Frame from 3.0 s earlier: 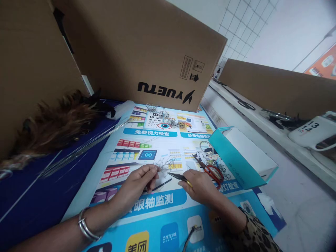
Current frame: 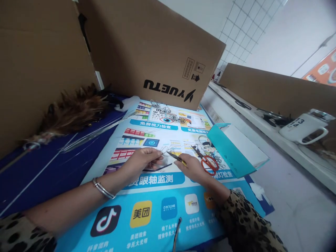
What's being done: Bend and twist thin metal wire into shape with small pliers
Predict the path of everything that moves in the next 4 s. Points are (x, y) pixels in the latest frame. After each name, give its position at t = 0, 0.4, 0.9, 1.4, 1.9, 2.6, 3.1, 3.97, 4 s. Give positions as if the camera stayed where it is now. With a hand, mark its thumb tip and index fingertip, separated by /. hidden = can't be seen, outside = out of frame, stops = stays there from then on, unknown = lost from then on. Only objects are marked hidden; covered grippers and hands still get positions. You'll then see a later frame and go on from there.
yellow-handled small pliers: (178, 159) (178, 156) (178, 158) (179, 157) (182, 156) (184, 155) (184, 156) (183, 162) (183, 162)
thin metal wire piece: (163, 155) (163, 151) (167, 153) (169, 154) (170, 155) (172, 159) (172, 160) (169, 156) (169, 156)
left hand: (162, 152)/(162, 156) (162, 146)/(163, 149) (166, 148)/(168, 149) (168, 149)/(169, 153) (169, 149)/(170, 155) (170, 152)/(170, 160) (173, 156)/(171, 165) (168, 155)/(166, 162) (168, 154)/(166, 161)
right hand: (176, 162)/(179, 162) (171, 165)/(177, 158) (171, 164)/(175, 157) (171, 167)/(177, 157) (173, 165)/(179, 156) (178, 161)/(180, 157) (178, 161)/(181, 158) (181, 165)/(181, 164) (181, 165)/(182, 164)

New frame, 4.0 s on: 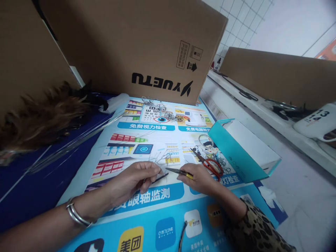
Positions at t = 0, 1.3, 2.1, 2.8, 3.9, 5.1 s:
left hand: (161, 169)/(158, 178) (160, 169)/(160, 171) (160, 170)/(157, 175) (159, 179)/(157, 178) (162, 175)/(159, 177) (161, 177)/(160, 181)

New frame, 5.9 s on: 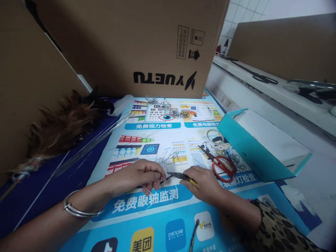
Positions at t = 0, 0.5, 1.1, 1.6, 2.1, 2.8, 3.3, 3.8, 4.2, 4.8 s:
yellow-handled small pliers: (183, 177) (183, 177) (184, 179) (184, 178) (184, 178) (185, 176) (182, 178) (182, 180) (189, 174) (190, 174)
thin metal wire piece: (165, 176) (165, 176) (167, 176) (167, 176) (168, 177) (168, 172) (176, 187) (176, 189) (174, 178) (173, 175)
left hand: (164, 176)/(166, 182) (163, 178)/(166, 183) (168, 180)/(163, 187) (167, 181)/(164, 187) (170, 182)/(167, 187) (166, 176)/(169, 176) (174, 186)/(178, 189) (173, 186)/(176, 189) (170, 179)/(172, 184) (171, 177)/(173, 179)
right hand: (182, 181)/(184, 178) (182, 182)/(184, 178) (183, 184)/(185, 179) (183, 183)/(185, 179) (183, 183)/(184, 179) (184, 181)/(186, 178) (180, 187)/(182, 183) (182, 186)/(183, 186) (187, 182)/(188, 185) (190, 180)/(190, 174)

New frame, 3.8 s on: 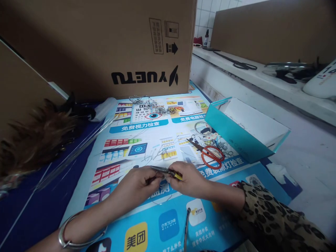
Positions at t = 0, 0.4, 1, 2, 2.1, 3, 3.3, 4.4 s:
yellow-handled small pliers: (169, 172) (175, 166) (178, 166) (175, 175) (175, 176) (173, 179) stops
thin metal wire piece: (163, 181) (160, 172) (159, 169) (156, 182) (156, 182) (156, 184) (156, 183) (156, 181)
left hand: (160, 179)/(164, 181) (156, 173)/(159, 178) (157, 170)/(160, 172) (154, 183)/(158, 186) (153, 184)/(157, 189) (150, 183)/(156, 188) (151, 182)/(156, 187) (156, 177)/(154, 184)
right hand: (169, 178)/(171, 178) (174, 174)/(175, 176) (178, 171)/(178, 166) (177, 180)/(177, 174) (177, 180)/(177, 175) (174, 184)/(179, 178) stops

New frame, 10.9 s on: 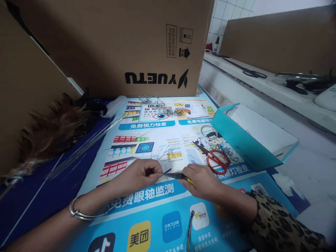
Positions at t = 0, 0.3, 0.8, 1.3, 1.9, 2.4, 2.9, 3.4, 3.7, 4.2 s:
yellow-handled small pliers: (180, 176) (180, 175) (182, 170) (184, 168) (185, 166) (186, 167) (185, 164) (184, 167) (183, 168) (182, 171)
thin metal wire piece: (163, 174) (163, 173) (161, 166) (161, 156) (161, 155) (164, 159) (166, 162) (164, 163) (167, 164) (166, 169)
left hand: (160, 175)/(160, 179) (161, 174)/(160, 179) (160, 161)/(163, 168) (158, 158)/(160, 159) (157, 156)/(160, 158) (161, 162)/(164, 161) (164, 163)/(167, 164) (163, 163)/(163, 169) (164, 167)/(166, 169) (165, 169)/(167, 172)
right hand: (181, 181)/(185, 177) (181, 180)/(184, 176) (183, 175)/(186, 172) (185, 171)/(189, 170) (185, 169)/(190, 170) (186, 170)/(190, 168) (185, 168)/(189, 165) (184, 170)/(187, 167) (183, 172)/(186, 168) (182, 174)/(184, 170)

